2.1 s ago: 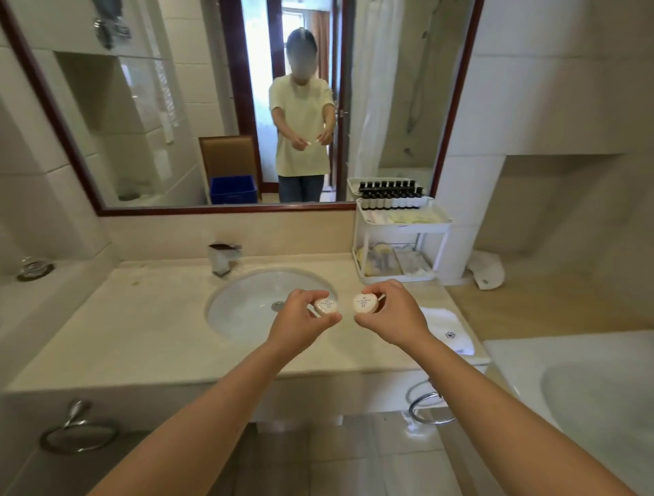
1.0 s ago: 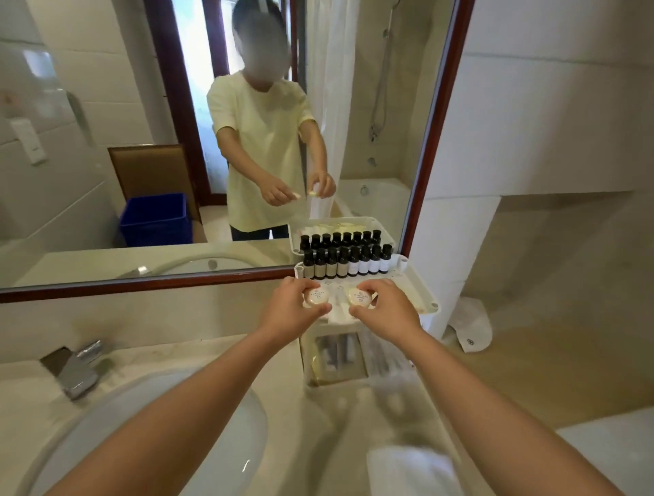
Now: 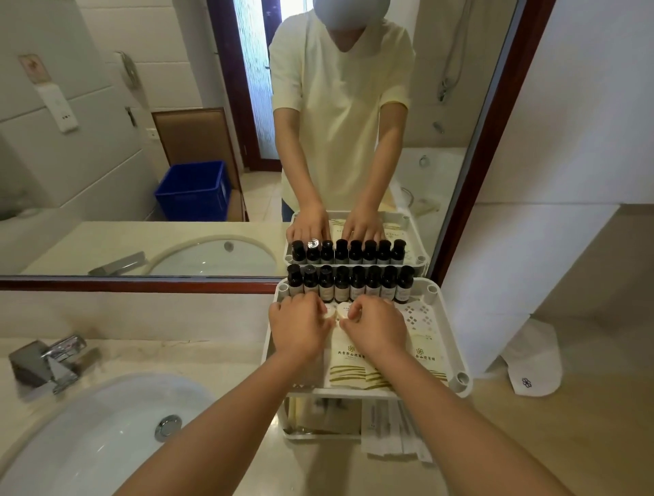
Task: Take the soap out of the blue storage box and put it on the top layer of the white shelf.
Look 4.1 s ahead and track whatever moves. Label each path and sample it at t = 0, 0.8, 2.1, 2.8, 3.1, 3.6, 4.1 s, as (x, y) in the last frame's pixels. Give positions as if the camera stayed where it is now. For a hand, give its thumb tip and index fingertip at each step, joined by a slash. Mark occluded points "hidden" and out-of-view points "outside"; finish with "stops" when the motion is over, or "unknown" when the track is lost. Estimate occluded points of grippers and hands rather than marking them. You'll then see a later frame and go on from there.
white heart-shaped soap: (329, 312) (304, 332) hidden hidden hidden hidden hidden
white heart-shaped soap: (344, 310) (328, 344) hidden hidden hidden hidden hidden
left hand: (335, 310)/(323, 306) (306, 323)/(301, 312) unknown
right hand: (340, 317)/(349, 316) (327, 324)/(324, 314) unknown

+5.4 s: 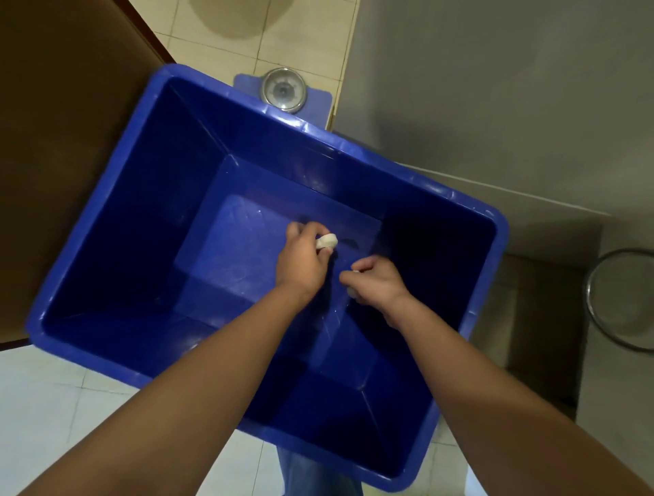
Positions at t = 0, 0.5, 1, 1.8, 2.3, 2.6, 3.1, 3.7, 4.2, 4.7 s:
white heart-shaped soap: (326, 241) (308, 287) outside hidden hidden hidden hidden hidden hidden hidden
white heart-shaped soap: (353, 285) (357, 333) outside hidden hidden hidden hidden hidden hidden hidden
left hand: (328, 247)/(327, 238) (304, 294)/(316, 267) outside unknown
right hand: (342, 280)/(351, 275) (364, 332)/(351, 306) outside unknown

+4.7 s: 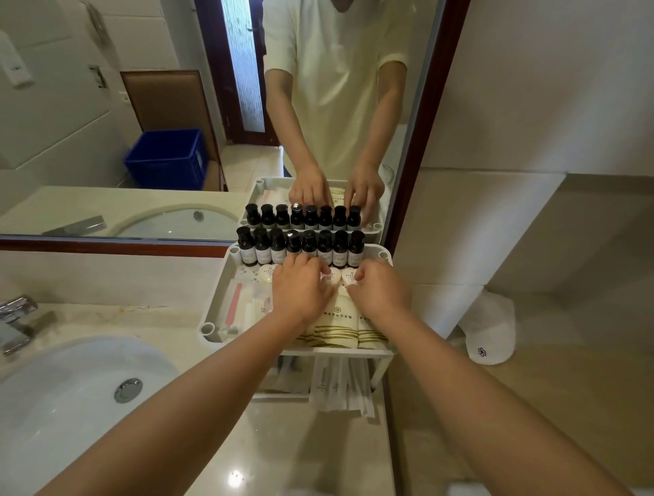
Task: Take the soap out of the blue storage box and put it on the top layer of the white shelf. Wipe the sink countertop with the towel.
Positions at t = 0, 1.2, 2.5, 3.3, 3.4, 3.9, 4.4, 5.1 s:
white folded towel: outside outside outside outside outside outside (235, 445) (275, 442)
left hand: (338, 279)/(328, 268) outside outside outside outside outside (194, 481)/(221, 431) (244, 477)/(267, 432)
right hand: (355, 282)/(357, 276) outside outside outside outside outside (247, 479)/(228, 437) (293, 477)/(269, 439)

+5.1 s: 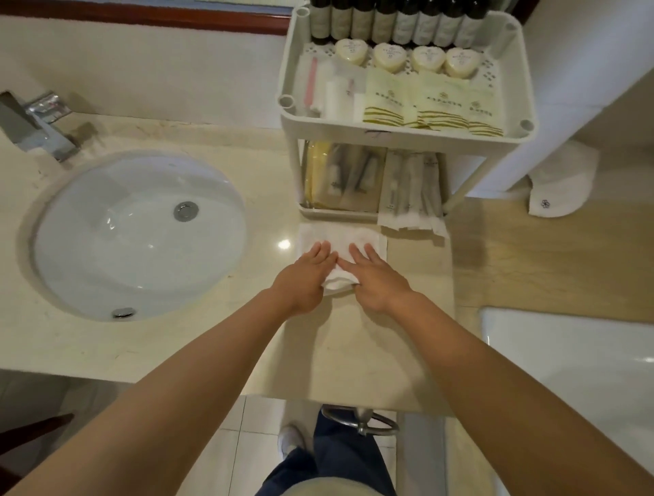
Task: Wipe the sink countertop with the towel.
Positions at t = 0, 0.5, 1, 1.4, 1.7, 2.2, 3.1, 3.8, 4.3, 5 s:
white folded towel: (342, 254) (416, 256) (423, 258) (422, 303) (411, 378) (381, 420) (256, 321) (259, 229) (249, 184) (257, 140)
left hand: (315, 277)/(334, 245) (389, 272)/(411, 243) (394, 271)/(417, 243) (385, 322)/(413, 290) (371, 398)/(401, 358) (337, 442)/(365, 397) (231, 348)/(241, 306) (230, 249)/(251, 216) (218, 190)/(248, 169) (238, 151)/(253, 126)
right hand: (361, 281)/(337, 251) (433, 284)/(413, 251) (438, 284)/(419, 247) (435, 336)/(414, 294) (422, 407)/(403, 361) (390, 443)/(367, 396) (280, 340)/(248, 309) (274, 255)/(258, 223) (255, 208)/(254, 179) (255, 155)/(263, 135)

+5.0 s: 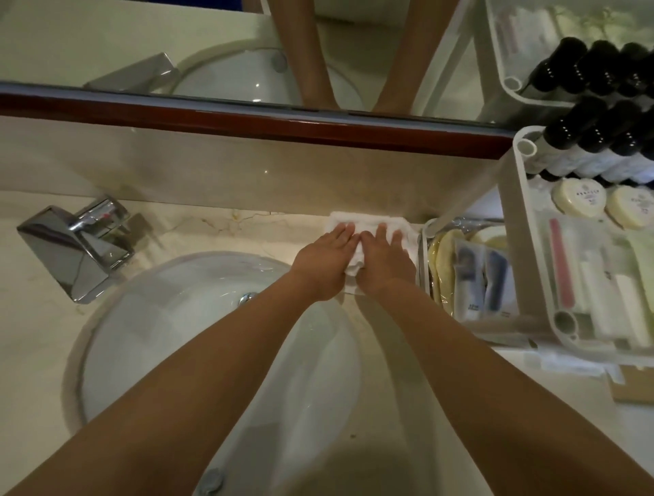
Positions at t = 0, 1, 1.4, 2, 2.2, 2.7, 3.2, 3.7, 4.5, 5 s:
white folded towel: (370, 248) (241, 234) (200, 237) (179, 256) (167, 265) (111, 300) (62, 312) (65, 310) (40, 247) (48, 221)
left hand: (341, 258)/(358, 224) (204, 263)/(216, 219) (173, 266)/(164, 228) (143, 296)/(150, 262) (130, 307)/(139, 267) (66, 341)/(82, 295) (46, 352)/(32, 308) (55, 335)/(40, 293) (21, 268)/(21, 224) (32, 238)/(32, 195)
right hand: (360, 261)/(364, 231) (233, 260)/(231, 221) (199, 263)/(184, 224) (171, 287)/(159, 250) (156, 298)/(148, 266) (101, 334)/(95, 295) (55, 352)/(52, 296) (60, 337)/(62, 287) (22, 270)/(43, 227) (27, 232)/(46, 195)

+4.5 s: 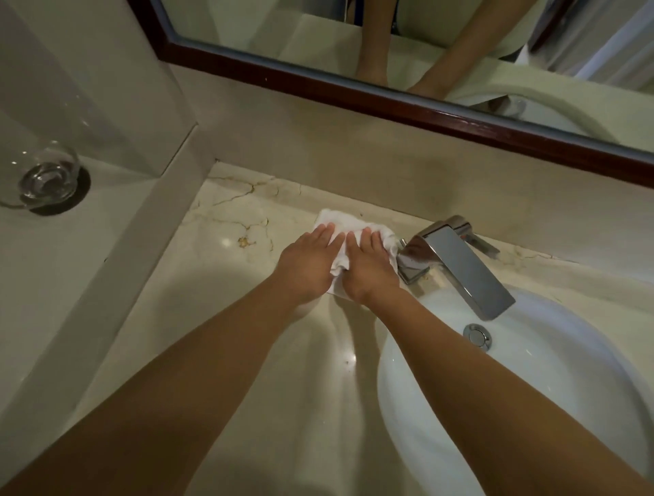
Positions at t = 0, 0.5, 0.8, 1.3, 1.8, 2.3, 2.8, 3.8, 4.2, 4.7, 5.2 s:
white folded towel: (354, 246) (354, 224) (354, 221) (304, 212) (244, 200) (239, 199) (238, 214) (256, 325) (327, 409) (372, 468) (351, 382)
left hand: (335, 262)/(342, 223) (334, 235)/(342, 198) (331, 237)/(341, 201) (276, 227)/(286, 192) (215, 216)/(212, 183) (214, 222)/(220, 180) (216, 242)/(220, 200) (240, 363)/(238, 314) (314, 449)/(313, 396) outside/(355, 456) (334, 419)/(333, 365)
right hand: (339, 265)/(353, 228) (339, 230)/(353, 200) (334, 241)/(347, 206) (285, 228)/(294, 195) (231, 217)/(229, 184) (230, 218)/(224, 186) (226, 246)/(222, 207) (250, 369)/(239, 319) (326, 459)/(310, 403) outside/(352, 461) (356, 420)/(334, 373)

